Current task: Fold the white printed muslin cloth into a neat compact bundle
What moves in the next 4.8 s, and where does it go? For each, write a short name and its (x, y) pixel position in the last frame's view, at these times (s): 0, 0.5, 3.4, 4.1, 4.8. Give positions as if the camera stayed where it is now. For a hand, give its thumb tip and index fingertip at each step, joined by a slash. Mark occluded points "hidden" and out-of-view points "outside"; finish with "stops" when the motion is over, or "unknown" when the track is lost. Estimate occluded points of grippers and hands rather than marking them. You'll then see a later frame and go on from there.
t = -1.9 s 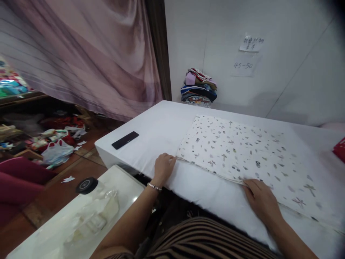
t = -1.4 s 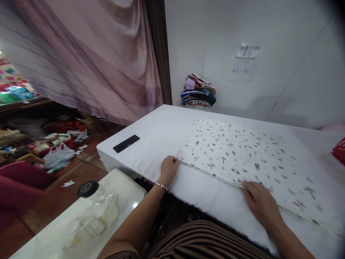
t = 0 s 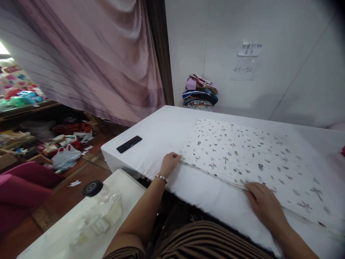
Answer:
white printed muslin cloth: (249, 155) (249, 155) (248, 154) (246, 154) (230, 152)
left hand: (180, 156)/(179, 159) (179, 156)/(178, 160) (183, 157)/(183, 157) (169, 156)/(172, 153) unknown
right hand: (247, 191)/(245, 186) (247, 191)/(245, 186) (246, 190)/(244, 185) (244, 193)/(238, 192) (239, 187)/(238, 192)

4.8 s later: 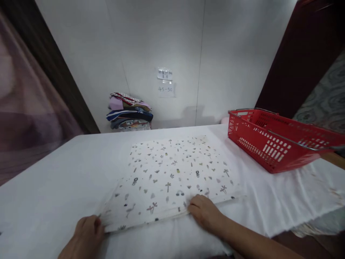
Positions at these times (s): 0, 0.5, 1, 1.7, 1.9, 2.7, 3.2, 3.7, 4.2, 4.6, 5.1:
white printed muslin cloth: (175, 173) (185, 170) (183, 175) stops
right hand: (192, 207)/(193, 213) (197, 212)/(192, 211) (188, 219)/(183, 213) (164, 218)/(165, 219) (163, 220)/(164, 220) (166, 209)/(166, 211) (167, 211)/(165, 212) (165, 212)/(166, 217) (164, 210)/(165, 213) (164, 210)/(164, 212) (164, 218)/(161, 216)

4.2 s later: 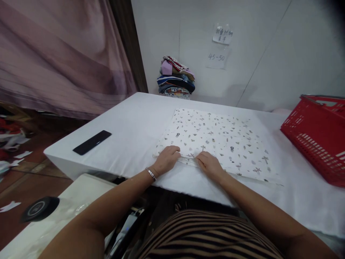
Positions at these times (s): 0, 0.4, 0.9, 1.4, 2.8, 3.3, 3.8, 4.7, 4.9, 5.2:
left hand: (177, 156)/(179, 159) (188, 160)/(188, 162) (187, 162)/(187, 163) (186, 162)/(188, 163) (186, 161)/(187, 162) (182, 161)/(184, 160) (177, 158)/(181, 158) (175, 157)/(176, 157) (173, 159)/(174, 160) (172, 159)/(174, 159)
right hand: (197, 159)/(196, 162) (197, 159)/(196, 161) (196, 164)/(193, 163) (199, 160)/(196, 158) (197, 162)/(196, 162) (194, 162)/(192, 162) (192, 162)/(193, 164) (188, 160)/(186, 159) (187, 162)/(186, 160) (184, 161)/(184, 161)

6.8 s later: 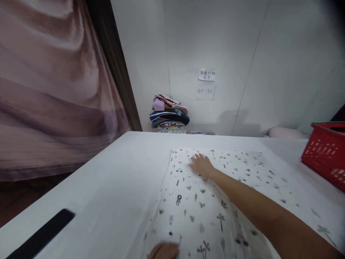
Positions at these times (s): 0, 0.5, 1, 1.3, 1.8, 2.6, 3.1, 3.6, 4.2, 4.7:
white printed muslin cloth: (229, 194) (230, 190) (230, 188) (229, 194) (243, 207) (250, 214) (247, 209) (243, 206) stops
right hand: (191, 165)/(191, 160) (180, 157)/(183, 152) (181, 163)/(182, 157) (212, 189)/(209, 178) (218, 216)/(213, 200) (210, 251)/(204, 246) (210, 251)/(207, 250) outside/(207, 255) outside (225, 258)/(217, 256)

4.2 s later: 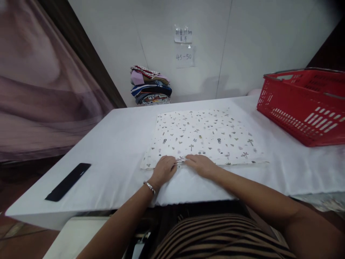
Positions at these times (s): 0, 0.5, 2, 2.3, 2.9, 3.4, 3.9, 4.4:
white printed muslin cloth: (201, 137) (201, 136) (191, 136) (190, 133) (190, 132) (191, 132) (193, 132) (193, 134)
left hand: (175, 165)/(177, 165) (176, 165)/(177, 165) (181, 164)/(183, 165) (180, 164)/(183, 161) (180, 163)/(185, 160) (183, 162)/(189, 159) (188, 161)/(193, 159) (201, 160)/(206, 158)
right hand: (192, 165)/(184, 165) (189, 163)/(186, 164) (188, 164)/(188, 164) (236, 161)/(234, 160) (264, 152)/(265, 158) (260, 151)/(264, 152) (266, 154)/(267, 152) (251, 156)/(247, 154)

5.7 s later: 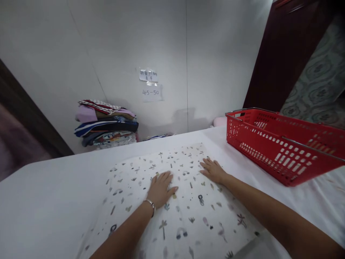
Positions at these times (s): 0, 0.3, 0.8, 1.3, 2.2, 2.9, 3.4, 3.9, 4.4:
white printed muslin cloth: (168, 201) (170, 199) (169, 195) (169, 190) (165, 188) (164, 193) (163, 191) (163, 192) (167, 195)
left hand: (175, 186)/(173, 176) (172, 170)/(169, 163) (174, 159)/(170, 154) (165, 170)/(162, 162) (171, 197)/(170, 184) (184, 258)/(181, 231) (179, 242)/(182, 233) (182, 239)/(191, 225) (189, 247)/(197, 237)
right hand: (201, 170)/(200, 164) (192, 160)/(193, 155) (179, 154)/(180, 149) (191, 159)/(192, 153) (197, 181)/(194, 170) (234, 179)/(233, 180) (240, 187)/(246, 195) (241, 191)/(246, 197) (253, 198)/(253, 200)

